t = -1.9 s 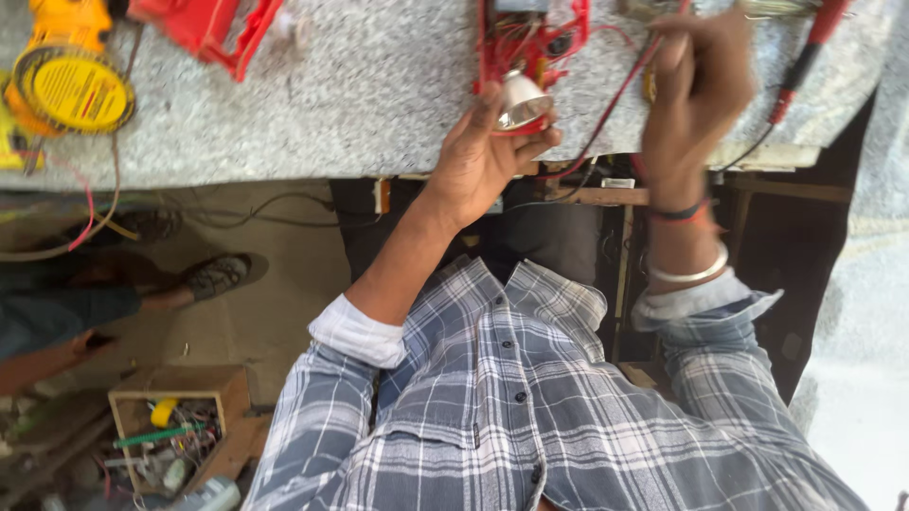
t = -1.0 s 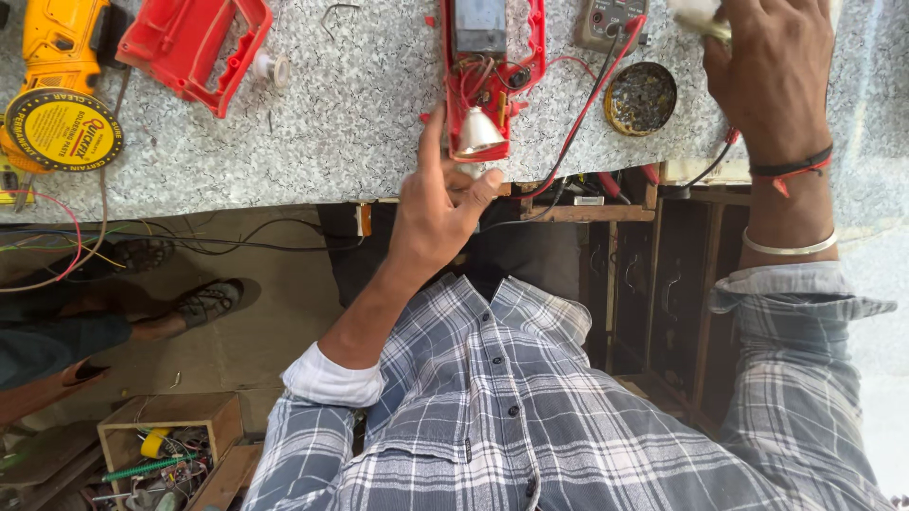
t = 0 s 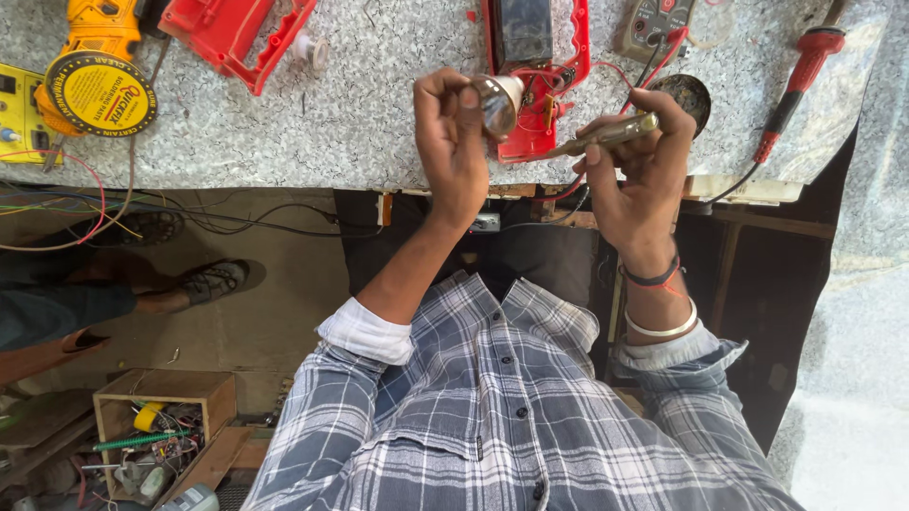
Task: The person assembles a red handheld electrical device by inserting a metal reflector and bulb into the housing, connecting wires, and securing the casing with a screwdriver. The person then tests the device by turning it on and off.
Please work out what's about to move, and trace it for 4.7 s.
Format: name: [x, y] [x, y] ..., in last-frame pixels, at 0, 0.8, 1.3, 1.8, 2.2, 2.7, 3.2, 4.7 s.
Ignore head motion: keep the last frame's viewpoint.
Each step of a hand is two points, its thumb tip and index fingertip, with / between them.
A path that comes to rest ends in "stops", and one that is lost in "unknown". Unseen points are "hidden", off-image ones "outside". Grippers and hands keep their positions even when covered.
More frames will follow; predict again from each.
silver cone reflector: [497, 104] [540, 60] [558, 77] [558, 67] [557, 67] [556, 60] [556, 60] [550, 48]
translucent olive screwdriver: [604, 136] [584, 147] [588, 147] [584, 158] [575, 146] [579, 143] [575, 141] [692, 106]
red torch housing with battery: [534, 60] [534, 60] [545, 82] [541, 71] [540, 71] [539, 64] [539, 64] outside
left hand: [468, 98]/[471, 82] [524, 45]/[516, 32] [556, 58]/[538, 43] [552, 47]/[537, 26] [549, 47]/[537, 25] [548, 39]/[534, 19] [549, 42]/[534, 23] [537, 32]/[525, 17]
right hand: [594, 142]/[638, 103] [567, 159]/[604, 135] [560, 155]/[592, 139] [555, 158]/[584, 142] [560, 150]/[586, 134] [559, 146]/[589, 127] [556, 150]/[578, 131] [672, 99]/[728, 86]

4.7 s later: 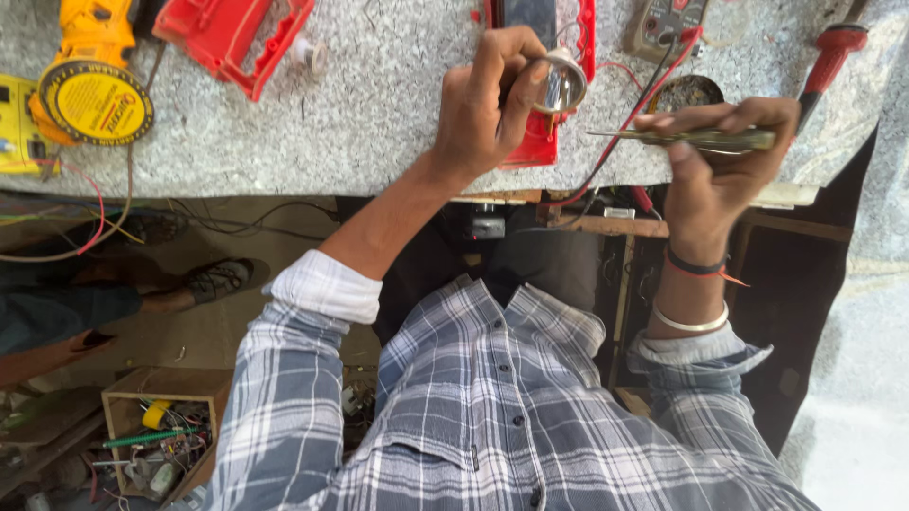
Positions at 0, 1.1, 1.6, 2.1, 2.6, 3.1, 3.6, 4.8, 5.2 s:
silver cone reflector: [560, 82] [568, 76] [570, 76] [572, 73] [574, 73] [572, 73] [569, 72] [573, 67] [570, 63]
translucent olive screwdriver: [696, 139] [671, 158] [609, 175] [630, 164] [602, 178] [583, 220] [593, 170] [612, 140] [603, 133]
red torch housing with battery: [540, 57] [539, 30] [538, 29] [540, 30] [538, 30] [543, 37] [543, 36] [542, 33] [541, 29]
left hand: [547, 68]/[536, 53] [562, 62]/[545, 42] [563, 61]/[545, 42] [564, 61]/[550, 41] [564, 60]/[549, 40] [564, 58]/[551, 40] [562, 55]/[548, 37] [566, 54]/[555, 30] [560, 46]/[549, 25]
right hand: [676, 132]/[730, 121] [641, 153]/[696, 134] [580, 169]/[616, 153] [599, 158]/[636, 145] [572, 171]/[593, 161] [552, 193]/[571, 193] [561, 171]/[582, 157] [591, 144]/[618, 123] [576, 139]/[617, 118]

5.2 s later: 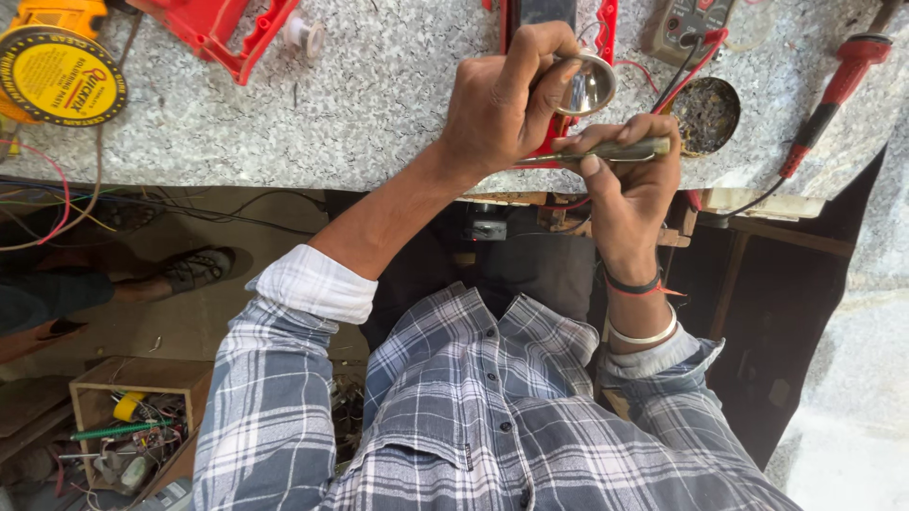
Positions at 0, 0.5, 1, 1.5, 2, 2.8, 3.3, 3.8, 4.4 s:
silver cone reflector: [585, 84] [584, 83] [582, 85] [580, 83] [583, 84] [586, 85] [581, 89] [546, 20] outside
translucent olive screwdriver: [611, 152] [610, 157] [599, 170] [602, 160] [628, 150] [703, 177] [702, 180] [615, 100] [626, 152]
red torch housing with battery: [557, 47] [555, 51] [554, 54] [554, 51] [557, 42] [555, 38] [556, 44] [555, 69] [559, 62]
left hand: [577, 67]/[566, 45] [574, 66]/[564, 44] [574, 69]/[563, 48] [573, 64]/[558, 46] [571, 60]/[560, 44] [576, 72]/[560, 55] [566, 77]/[551, 57] [555, 7]/outside outside
right hand: [583, 156]/[625, 138] [583, 162]/[620, 149] [565, 174]/[588, 159] [567, 169]/[595, 152] [604, 152]/[642, 137] [683, 171]/[730, 170] [678, 170]/[704, 157] [579, 89]/[621, 34] [605, 50]/[592, 44]

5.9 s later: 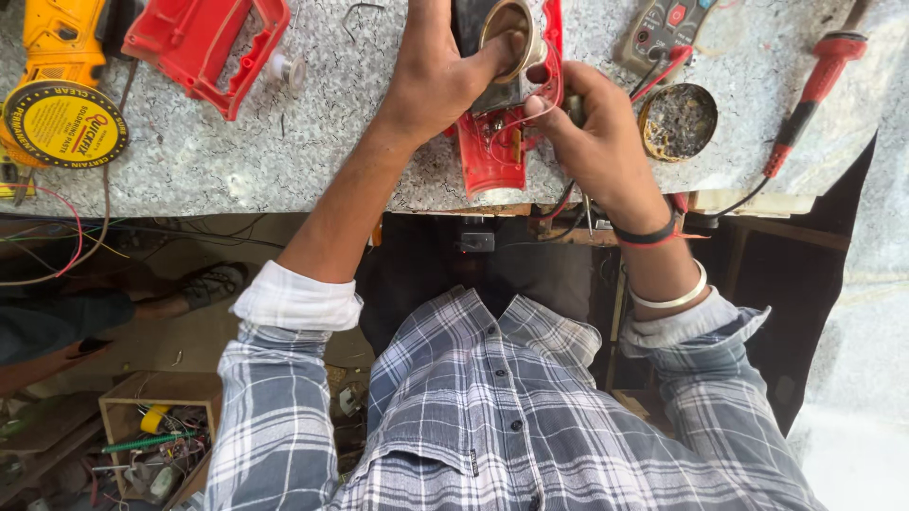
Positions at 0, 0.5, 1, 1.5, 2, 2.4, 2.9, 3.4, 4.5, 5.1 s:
silver cone reflector: [511, 40] [496, 39] [525, 134] [542, 164] [475, 168] [470, 162] [465, 153] [470, 150] [507, 151] [494, 150]
translucent olive screwdriver: [577, 121] [652, 100] hidden hidden hidden hidden [787, 72] stops
red torch housing with battery: [503, 97] [499, 85] [495, 72] stops
left hand: [523, 35]/outside [493, 33]/outside [508, 117]/[509, 89] [513, 159]/[510, 123] [458, 180]/[455, 159] [450, 175]/[441, 154] [443, 159]/[438, 137] [448, 158]/[439, 131] [478, 175]/[475, 155] [469, 178]/[463, 163]
right hand: [532, 100]/[532, 83] [647, 84]/[665, 28] unknown

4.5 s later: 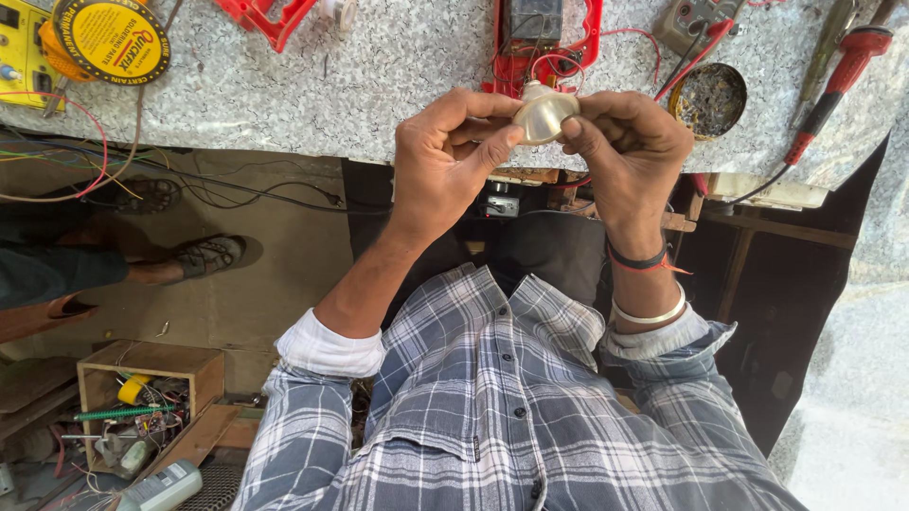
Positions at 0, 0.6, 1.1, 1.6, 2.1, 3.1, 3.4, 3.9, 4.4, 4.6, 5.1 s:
silver cone reflector: [544, 114] [527, 117] [525, 120] [521, 123] [523, 124] [514, 120] stops
left hand: [517, 131]/[514, 110] [502, 140]/[499, 122] [503, 143]/[500, 131] [501, 146]/[495, 139] [499, 148]/[493, 141] [534, 80]/[538, 38] [530, 72]/[534, 33] [501, 95]/[516, 63] [515, 88]/[504, 57] [512, 68]/[509, 54] [497, 93]/[504, 63]
right hand: [567, 120]/[579, 104] [549, 139]/[560, 128] [548, 139]/[559, 128] [544, 143]/[554, 131] [547, 144]/[552, 136] [542, 109]/[549, 88] [535, 100]/[550, 78] [550, 68]/[557, 42] [548, 72]/[550, 63] [550, 68]/[552, 61] [564, 92]/[537, 72]

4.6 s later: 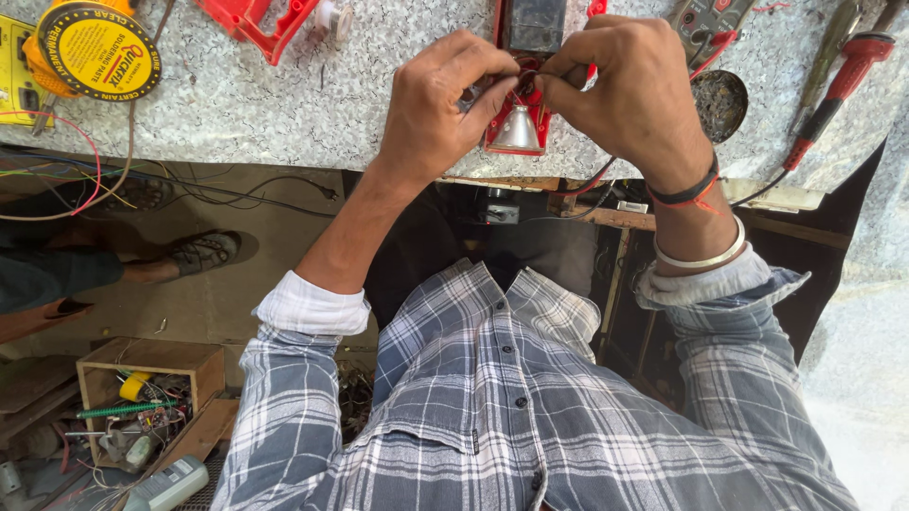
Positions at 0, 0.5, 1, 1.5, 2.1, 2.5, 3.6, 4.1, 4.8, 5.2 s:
left hand: [515, 83]/[512, 70] [499, 105]/[506, 77] [501, 106]/[502, 73] [505, 110]/[500, 78] [514, 102]/[508, 75] [519, 115]/[513, 81] [520, 105]/[522, 80] [540, 115]/[550, 86] [533, 134]/[547, 104] [533, 131]/[543, 104]
right hand: [552, 80]/[555, 73] [566, 106]/[539, 86] [602, 78]/[591, 57] [569, 86]/[573, 64] [543, 84]/[546, 69] [549, 114]/[542, 80] [569, 114]/[573, 100] [562, 98]/[560, 115] [553, 113]/[567, 116] [567, 112]/[577, 89]

